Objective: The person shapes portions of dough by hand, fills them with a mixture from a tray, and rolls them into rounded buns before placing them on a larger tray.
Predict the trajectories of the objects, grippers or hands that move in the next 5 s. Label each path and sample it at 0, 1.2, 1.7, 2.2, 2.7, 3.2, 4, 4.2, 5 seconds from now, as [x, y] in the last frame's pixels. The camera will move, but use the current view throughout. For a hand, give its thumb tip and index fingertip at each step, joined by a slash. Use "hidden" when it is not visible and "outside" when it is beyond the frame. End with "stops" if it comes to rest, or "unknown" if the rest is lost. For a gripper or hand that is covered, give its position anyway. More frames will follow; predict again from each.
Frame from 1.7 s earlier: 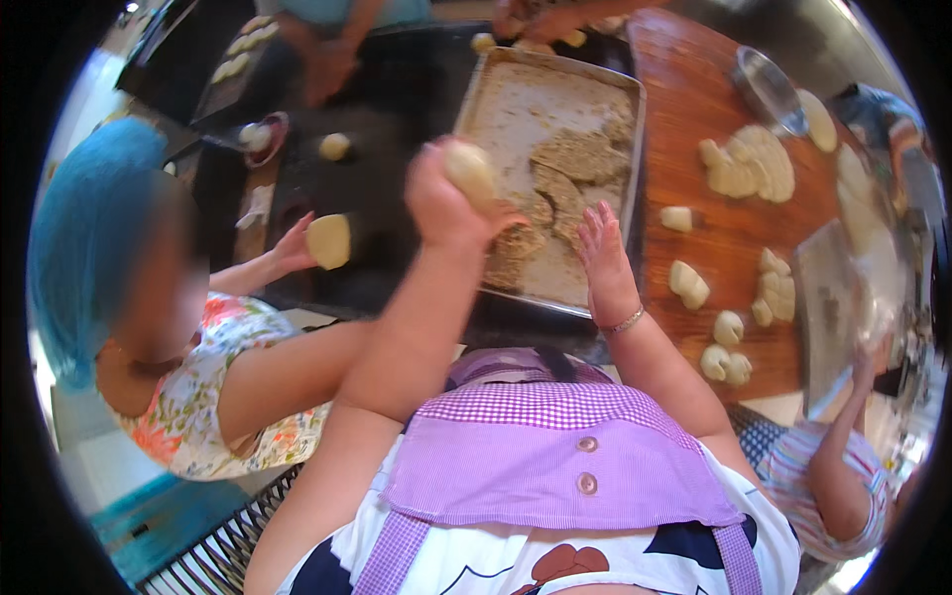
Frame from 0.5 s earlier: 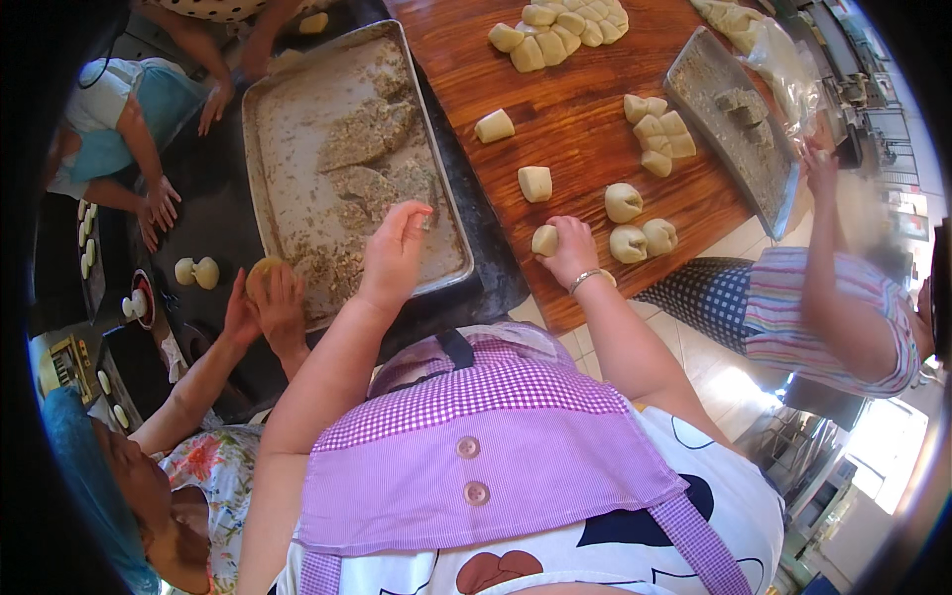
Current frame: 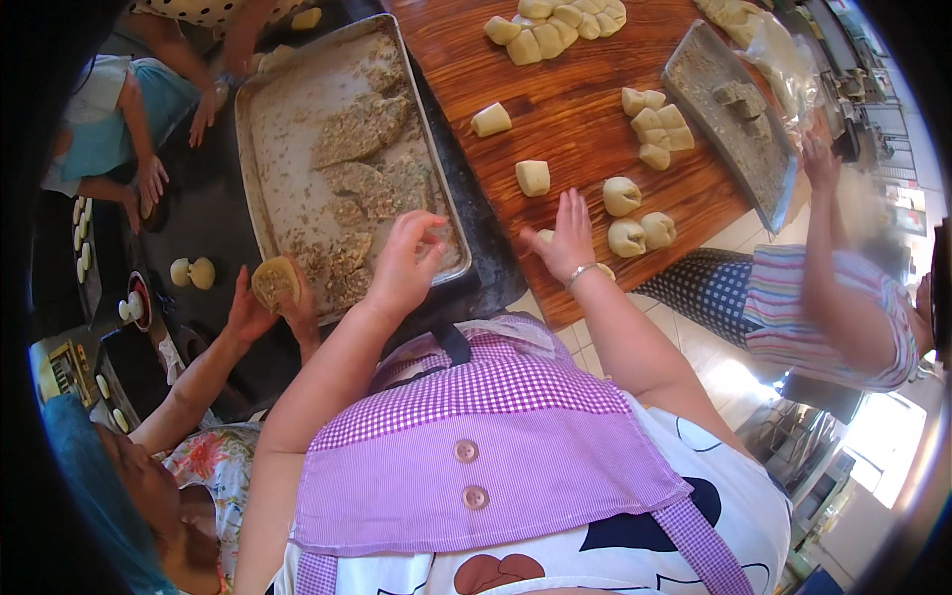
pale dough portion: [546, 239] [534, 227] [530, 225] [347, 289] [342, 293] [344, 292] [339, 268] [339, 264] [335, 257]
chunk of brown filling: hidden hidden hidden [420, 197] [399, 220] [398, 234] [363, 254] [367, 261] hidden
left hand: [441, 249]/[440, 224] [453, 266]/[456, 255] [407, 246]/[413, 241] [309, 267]/[355, 242] [312, 279]/[348, 256] [320, 276]/[350, 259] [330, 243]/[345, 228] [336, 244]/[347, 232] [351, 237]/[346, 222]
right hand: [527, 236]/[566, 194] [515, 238]/[546, 203] [516, 233]/[527, 209] [426, 220]/[441, 186] [412, 241]/[410, 195] [407, 255]/[403, 221] [364, 218]/[346, 232] [356, 231]/[346, 222] [352, 236]/[343, 218]

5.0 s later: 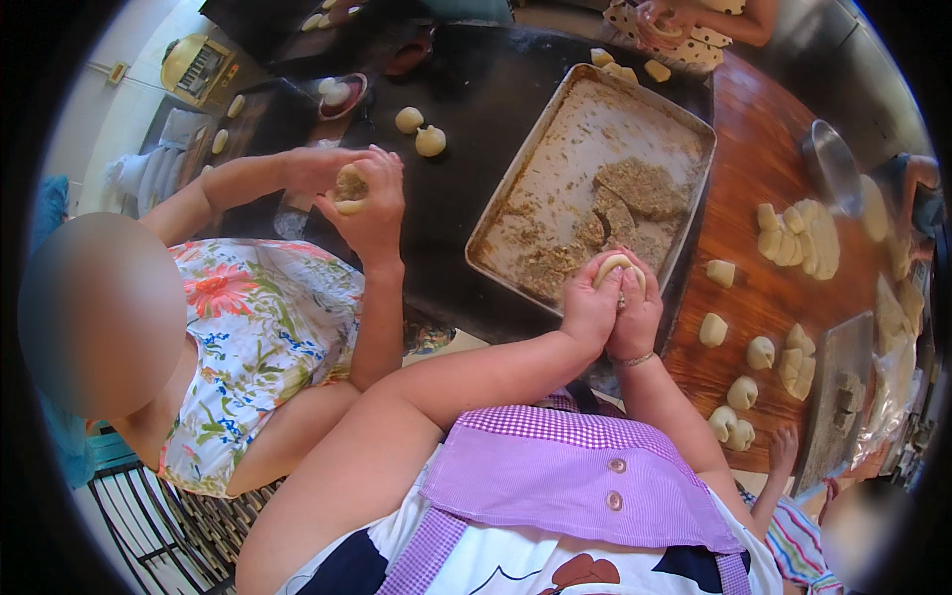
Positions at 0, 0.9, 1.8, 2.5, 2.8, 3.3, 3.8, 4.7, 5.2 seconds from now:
pale dough portion: [617, 274] [638, 246] [632, 263] [622, 246] [608, 261] [628, 257] [629, 276] [617, 294] [610, 288]
chunk of brown filling: hidden [634, 242] hidden hidden [612, 250] [641, 252] hidden hidden hidden
left hand: [620, 270]/[623, 256] [624, 235]/[627, 220] [634, 247]/[635, 233] [623, 234]/[628, 225] [594, 220]/[617, 222] [646, 265]/[641, 228] [650, 266]/[653, 247] [650, 308]/[651, 272] [647, 302]/[641, 254]
right hand: [627, 272]/[626, 252] [669, 240]/[644, 230] [641, 246]/[633, 238] [641, 242]/[634, 226] [625, 244]/[619, 224] [663, 243]/[646, 234] [663, 250]/[636, 240] [669, 259]/[618, 252] [669, 253]/[605, 253]

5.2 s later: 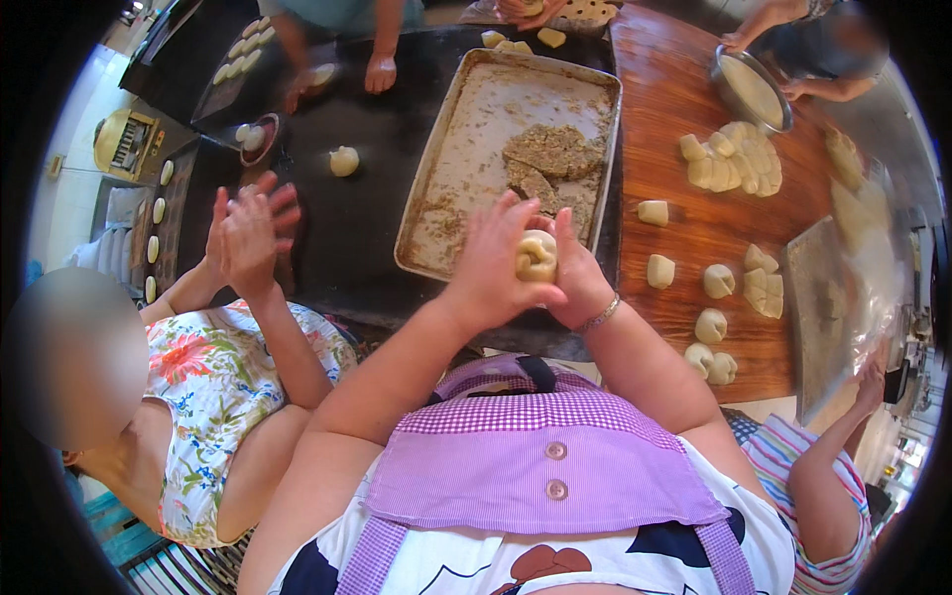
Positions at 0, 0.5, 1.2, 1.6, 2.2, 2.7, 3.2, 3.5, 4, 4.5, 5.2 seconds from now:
pale dough portion: [535, 257] [540, 256] [335, 176] [342, 188] stops
pale dough portion: [660, 271] [660, 271] [666, 267] [657, 265] [657, 295] [645, 290] [646, 288] [652, 288] [603, 274] [471, 280] [479, 269]
left hand: [560, 261]/[543, 216] [558, 257]/[537, 202] [324, 156]/[311, 157] [521, 225]/[522, 200] [524, 245]/[535, 231] [537, 247]/[547, 239] [550, 268]/[554, 265] [519, 258]/[526, 238] [522, 255]/[545, 263] [435, 250]/[482, 249] [455, 245]/[487, 247]
right hand: [574, 206]/[512, 224] [564, 198]/[509, 221] [629, 269]/[648, 252] [648, 281]/[661, 254] [643, 300]/[666, 267] [635, 252]/[666, 237] [638, 264]/[664, 247] [654, 271]/[676, 259] [609, 277]/[608, 264] [562, 254]/[591, 233] [556, 257]/[579, 229]

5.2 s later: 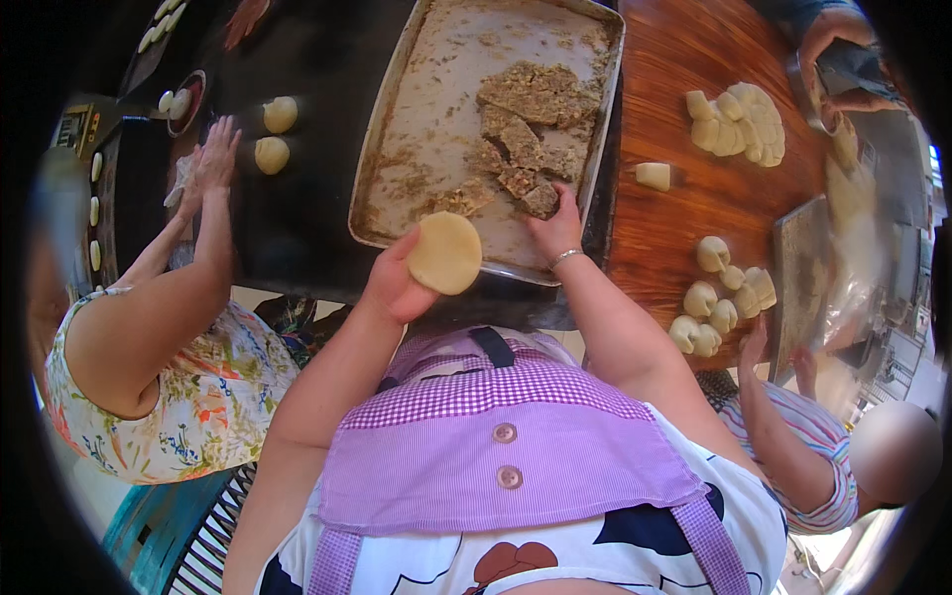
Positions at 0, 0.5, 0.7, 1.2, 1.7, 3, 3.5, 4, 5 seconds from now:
pale dough portion: [443, 253] [493, 234] [503, 241] [514, 236] [509, 218] [507, 185] [513, 184] [547, 181] [461, 158]
chunk of brown filling: [537, 196] [504, 234] [508, 242] [519, 240] [517, 237] hidden hidden hidden [466, 163]
left hand: [411, 222]/[451, 219] [487, 199]/[513, 201] [485, 202]/[517, 200] [499, 208]/[521, 200] [506, 202]/[512, 191] [484, 157]/[517, 178] [502, 178]/[506, 161] [530, 199]/[522, 137] [420, 148]/[469, 134]
right hand: [530, 217]/[557, 185] [519, 254]/[509, 184] [523, 261]/[512, 187] [562, 206]/[518, 194] [533, 200]/[514, 187] [534, 193]/[521, 180] [529, 185]/[523, 163] [571, 170]/[539, 163] [474, 153]/[477, 126]

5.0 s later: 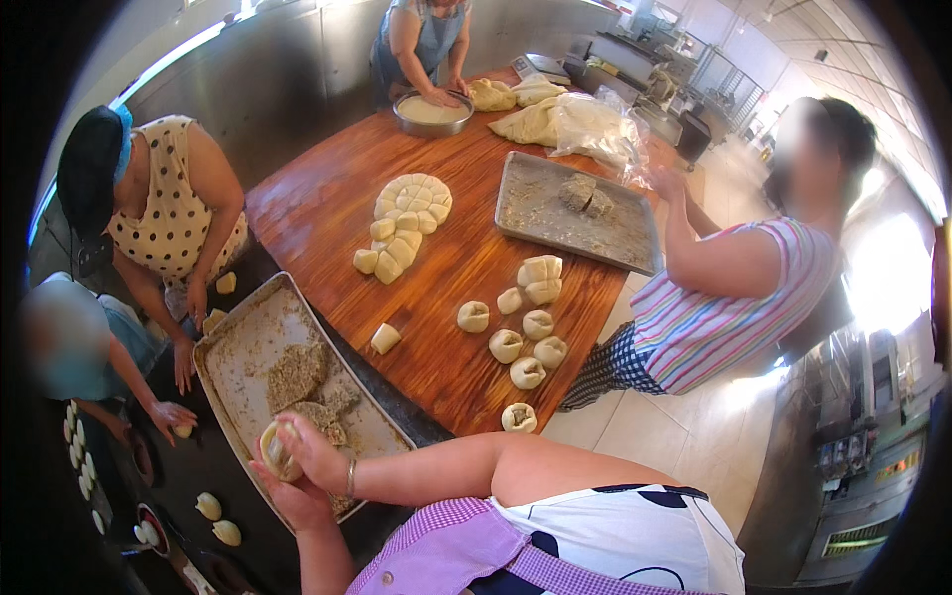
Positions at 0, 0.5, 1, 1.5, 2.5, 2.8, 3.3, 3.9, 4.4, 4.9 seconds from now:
pale dough portion: [280, 449] [309, 410] [333, 433] [334, 448] [314, 445] [330, 450] [354, 469] [360, 461] [358, 474] [353, 473]
chunk of brown filling: [280, 451] hidden hidden hidden hidden [306, 466] hidden hidden hidden hidden
left hand: [258, 462]/[272, 436] [292, 426]/[294, 410] [317, 440]/[311, 431] [287, 465]/[299, 451] [316, 459]/[301, 433] [324, 472]/[297, 447] [345, 492]/[315, 460] [352, 495]/[311, 463] [330, 502]/[308, 476] [310, 496]/[312, 479]
right hand: [279, 443]/[275, 427] [304, 416]/[303, 407] [324, 436]/[312, 426] [299, 468]/[286, 442] [304, 437]/[294, 420] [296, 441]/[292, 459] [301, 438]/[292, 474] [309, 431]/[298, 464] [307, 440]/[290, 470] [312, 444]/[304, 461]

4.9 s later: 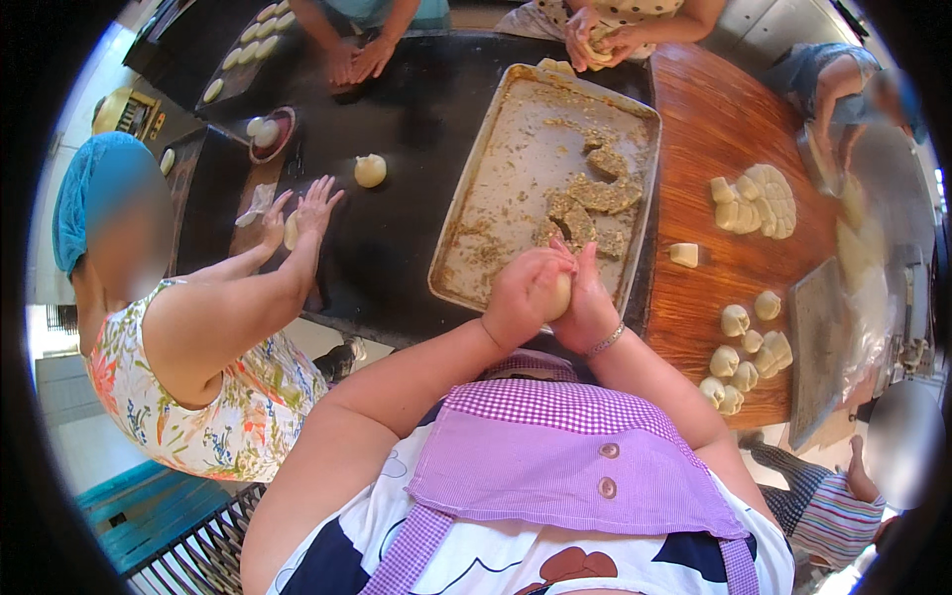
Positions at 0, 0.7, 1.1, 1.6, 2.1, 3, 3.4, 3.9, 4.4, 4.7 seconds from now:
pale dough portion: [555, 293] [340, 214] stops
pale dough portion: [684, 254] [684, 254] [684, 254] [676, 251] [676, 326] [457, 307] [427, 326] [436, 329] [412, 322] [485, 326]
left hand: [554, 270]/[563, 262] [563, 241]/[566, 201] [488, 251]/[483, 218] [514, 304]/[522, 281] [554, 313]/[562, 300] [427, 290]/[464, 276] [385, 310]/[428, 292] [392, 308]/[438, 292] [373, 312]/[416, 289] [440, 291]/[498, 294]
right hand: [593, 242]/[546, 240] [598, 240]/[581, 259] [598, 265]/[606, 253] [660, 254]/[686, 249] [666, 334]/[686, 309] [462, 328]/[442, 273] [434, 346]/[408, 313] [441, 352]/[412, 308] [445, 360]/[411, 317] [492, 349]/[475, 307]

